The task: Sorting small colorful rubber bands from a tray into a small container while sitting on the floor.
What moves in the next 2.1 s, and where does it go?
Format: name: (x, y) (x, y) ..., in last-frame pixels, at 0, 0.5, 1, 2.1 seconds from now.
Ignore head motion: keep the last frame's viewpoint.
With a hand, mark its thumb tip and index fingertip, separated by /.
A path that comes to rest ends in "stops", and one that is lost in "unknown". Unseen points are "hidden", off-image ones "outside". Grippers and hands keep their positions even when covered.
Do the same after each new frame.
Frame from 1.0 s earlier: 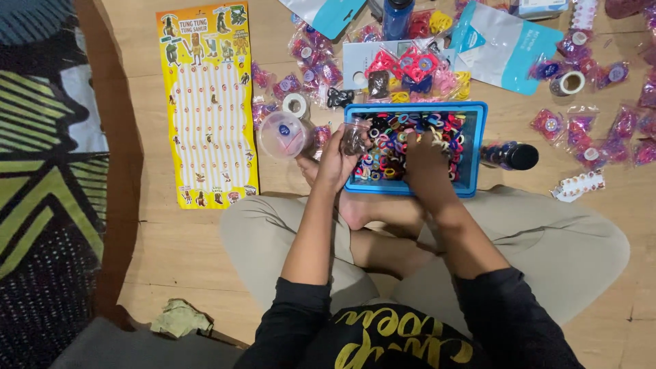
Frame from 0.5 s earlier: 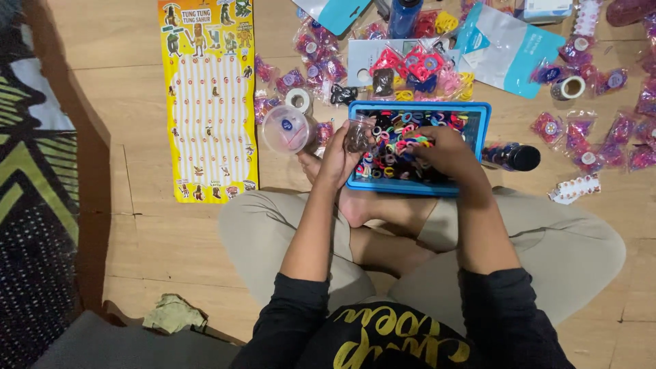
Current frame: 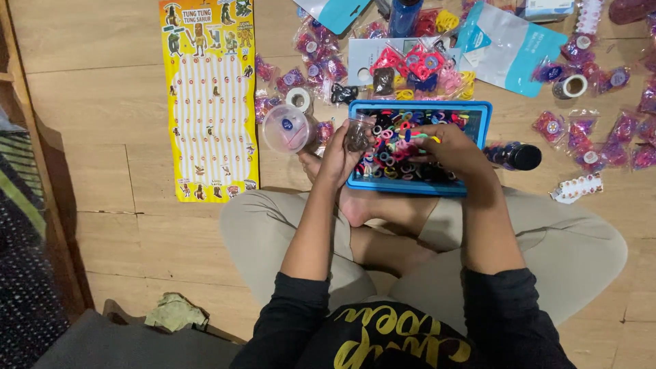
left hand: (348, 121)/(358, 127) (347, 121)/(360, 127) (335, 120)/(354, 120) (330, 123)/(351, 119)
right hand: (419, 138)/(407, 132) (415, 149)/(416, 142) (381, 165)/(375, 140) (394, 152)/(397, 133)

